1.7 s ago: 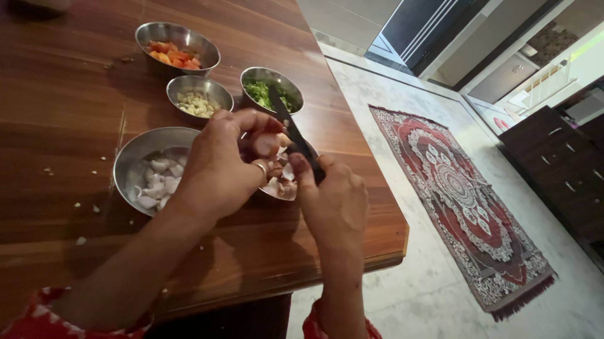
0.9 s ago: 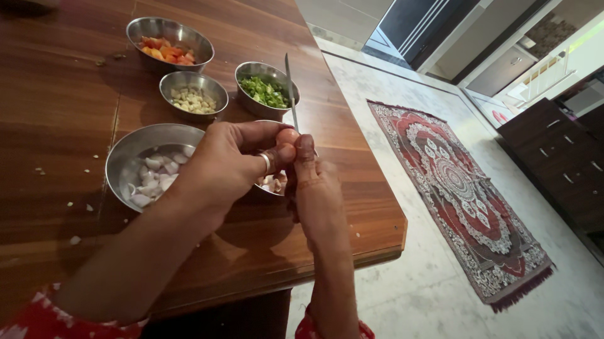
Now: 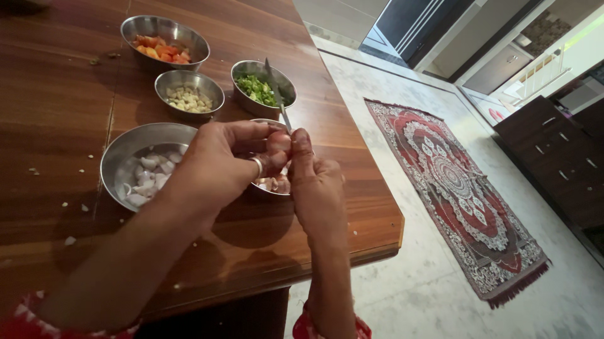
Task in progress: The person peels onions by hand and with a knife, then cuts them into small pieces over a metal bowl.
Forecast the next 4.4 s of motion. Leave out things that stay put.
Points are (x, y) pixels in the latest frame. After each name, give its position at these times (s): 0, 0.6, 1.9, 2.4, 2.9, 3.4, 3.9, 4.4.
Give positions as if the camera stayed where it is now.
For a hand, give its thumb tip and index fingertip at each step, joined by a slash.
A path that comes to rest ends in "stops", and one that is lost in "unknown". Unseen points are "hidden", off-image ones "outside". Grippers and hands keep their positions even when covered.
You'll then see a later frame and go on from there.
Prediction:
kitchen knife with red handle: (286, 120) (287, 113) (278, 116) (274, 108) (285, 112) (280, 114) (297, 112) (305, 121)
small onion: (279, 141) (269, 137) (267, 136) (268, 131) (276, 138) (274, 136) (262, 131) (271, 142)
left hand: (279, 155)/(286, 136) (270, 155)/(267, 124) (263, 141)/(279, 122) (272, 132)/(272, 122) (277, 140)/(285, 125) (279, 138)/(280, 126) (266, 133)/(260, 127) (271, 139)/(274, 133)
right hand: (300, 131)/(282, 175) (299, 130)/(284, 158) (273, 139)/(272, 152) (282, 130)/(271, 143) (290, 131)/(271, 140) (295, 130)/(273, 159) (312, 130)/(300, 179) (281, 151)/(278, 147)

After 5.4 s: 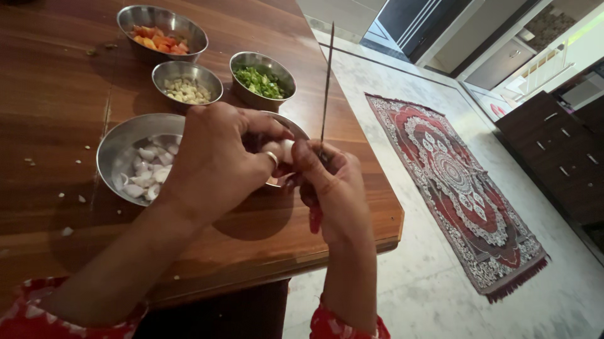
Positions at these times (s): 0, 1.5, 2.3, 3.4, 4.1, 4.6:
kitchen knife with red handle: (323, 130) (323, 134) (309, 131) (304, 134) (322, 129) (329, 129)
small onion: (284, 151) (285, 149) (296, 164) (294, 164) (302, 159) (307, 157)
left hand: (274, 148)/(287, 132) (273, 148)/(288, 123) (286, 165)/(303, 148) (288, 169)/(301, 148) (281, 138)/(284, 121) (292, 145)/(292, 132)
right hand: (303, 144)/(288, 162) (292, 135)/(287, 148) (295, 164)/(286, 165) (291, 165)/(291, 171) (297, 167)/(300, 149) (296, 167)/(309, 141)

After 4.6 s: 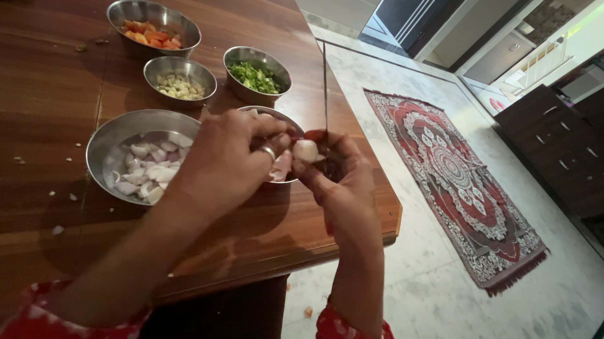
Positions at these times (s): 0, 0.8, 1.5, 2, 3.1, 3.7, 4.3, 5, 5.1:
kitchen knife with red handle: (327, 122) (242, 88) (174, 88) (163, 104) (166, 114) (223, 121) (206, 94) (164, 103) (161, 105)
small onion: (305, 152) (234, 120) (190, 116) (179, 119) (185, 132) (159, 142) (189, 130) (187, 129) (182, 134)
left hand: (289, 139)/(289, 126) (225, 121)/(237, 96) (184, 127)/(185, 101) (169, 155)/(191, 105) (182, 147)/(184, 130) (160, 154)/(163, 139) (179, 137)/(190, 118) (179, 131)/(197, 100) (179, 142)/(204, 110)
right hand: (294, 161)/(307, 135) (257, 124)/(241, 123) (195, 105)/(197, 137) (194, 111)/(207, 178) (209, 113)/(205, 176) (256, 128)/(226, 157) (219, 133)/(207, 149) (185, 119)/(181, 160) (187, 119)/(200, 180)

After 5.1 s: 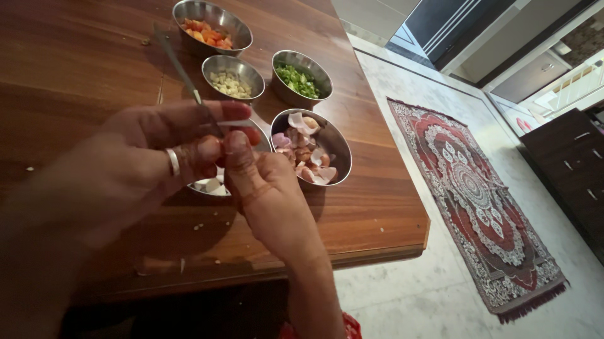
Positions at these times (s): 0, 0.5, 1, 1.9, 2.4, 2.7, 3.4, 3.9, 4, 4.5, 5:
kitchen knife with red handle: (207, 111) (196, 126) (225, 113) (217, 101) (201, 101) (200, 106) (196, 95) (199, 105) (203, 104) (210, 109) (217, 99)
small onion: (222, 143) (218, 142) (220, 135) (208, 126) (213, 124) (214, 125) (211, 112) (208, 118) (210, 123) (177, 133) (209, 124)
left hand: (218, 152)/(247, 120) (207, 160)/(230, 132) (198, 130)/(216, 129) (199, 123)/(210, 120) (195, 123)/(205, 116) (200, 130)/(203, 116) (196, 131)/(205, 128) (187, 127)/(194, 107) (175, 141)/(198, 112) (188, 148)/(202, 116) (197, 129)/(216, 117)
right hand: (233, 131)/(231, 193) (240, 129)/(232, 190) (211, 139)/(226, 134) (223, 127)/(231, 155) (216, 127)/(215, 152) (226, 126)/(235, 186) (213, 122)/(214, 157) (224, 124)/(231, 191) (224, 126)/(238, 191) (232, 132)/(228, 177) (212, 120)/(226, 144)

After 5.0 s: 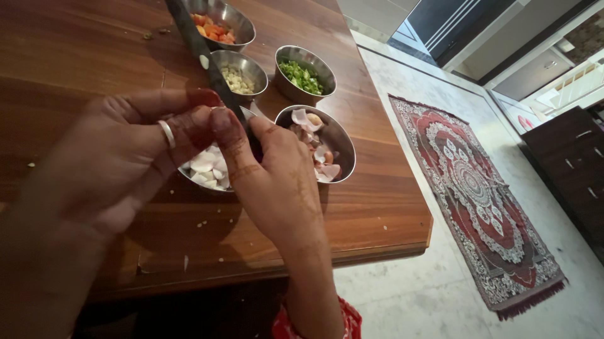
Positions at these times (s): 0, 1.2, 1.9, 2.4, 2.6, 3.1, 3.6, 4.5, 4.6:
kitchen knife with red handle: (222, 89) (210, 90) (214, 87) (203, 92) (201, 94) (218, 116) (244, 108) (239, 90) (239, 95)
left hand: (202, 120)/(220, 109) (206, 122)/(215, 103) (208, 128)/(206, 112) (213, 124)/(210, 111) (215, 132)/(212, 112) (187, 159)/(200, 141) (208, 163)/(228, 161) (173, 126)/(209, 111) (171, 117)/(214, 88)
right hand: (217, 110)/(231, 135) (228, 108)/(232, 161) (233, 107)/(231, 152) (234, 110)/(244, 178) (242, 113)/(238, 181) (254, 120)/(250, 171) (276, 114)/(256, 171) (262, 122)/(258, 149) (259, 125)/(255, 140)

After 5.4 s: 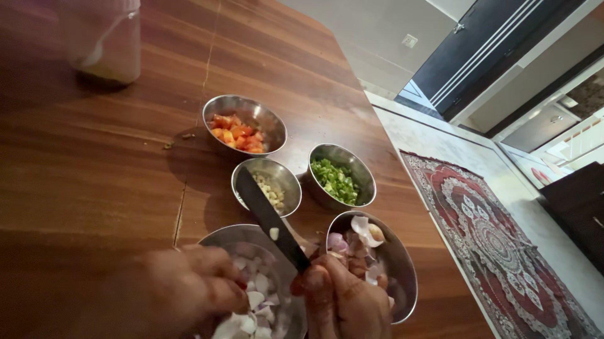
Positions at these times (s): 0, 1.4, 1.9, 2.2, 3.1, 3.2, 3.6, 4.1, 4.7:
kitchen knife with red handle: (288, 245) (242, 249) (231, 271) (229, 273) (248, 252) (245, 246) (251, 244) (249, 246) (242, 248)
peeled onion half: hidden (260, 269) (266, 286) (255, 286) (268, 267) (265, 263) (237, 264) (265, 269) (250, 271)
left hand: (221, 321)/(243, 307) (231, 264)/(232, 268) (241, 318)/(278, 269) (243, 303)/(272, 281) (260, 282)/(275, 279) (252, 273)/(265, 271) (225, 265)/(231, 247) (254, 279)/(259, 278) (237, 279)/(236, 276)
right hand: (312, 264)/(305, 281) (243, 310)/(292, 288) (266, 309)/(262, 321) (277, 301)/outside (265, 286)/(259, 322) (273, 276)/(254, 312) (291, 261)/(312, 320) (257, 279)/(278, 300) (277, 265)/(300, 329)

